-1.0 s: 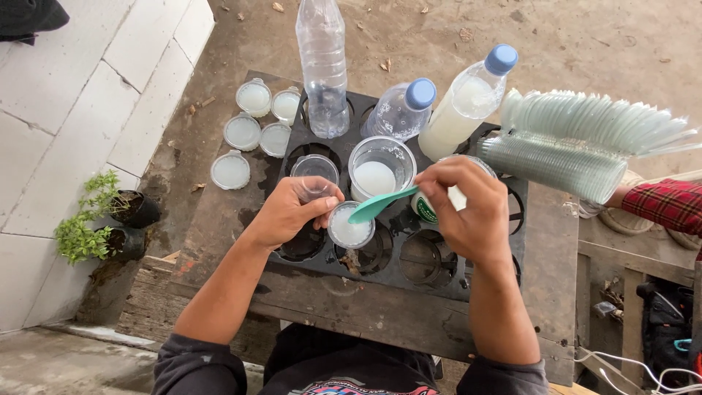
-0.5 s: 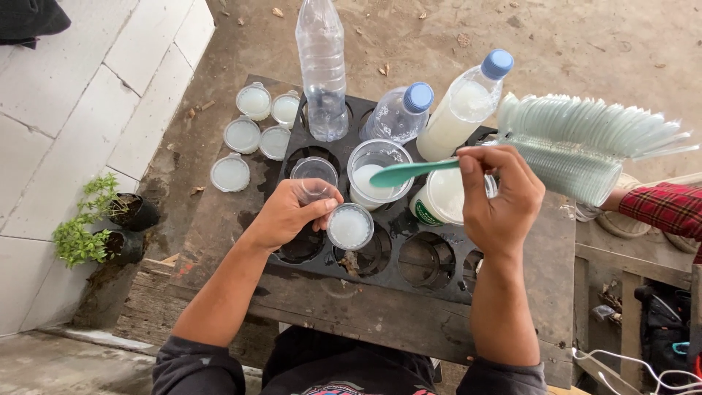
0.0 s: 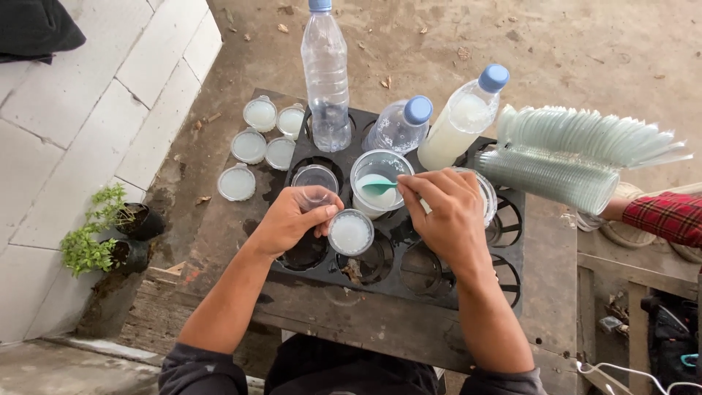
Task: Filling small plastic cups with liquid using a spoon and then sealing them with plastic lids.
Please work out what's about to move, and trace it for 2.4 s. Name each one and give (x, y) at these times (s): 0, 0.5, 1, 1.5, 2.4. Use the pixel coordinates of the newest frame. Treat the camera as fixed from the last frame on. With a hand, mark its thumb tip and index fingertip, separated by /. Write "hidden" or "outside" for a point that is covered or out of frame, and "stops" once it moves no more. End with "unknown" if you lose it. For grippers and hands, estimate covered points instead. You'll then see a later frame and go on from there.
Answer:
teal plastic spoon: (388, 184) (389, 196) (402, 184) (399, 194) (410, 170)
right hand: (401, 182)/(400, 180) (398, 185)/(399, 182) (446, 167)/(441, 168) (445, 171)/(440, 172) (448, 161)/(445, 161)

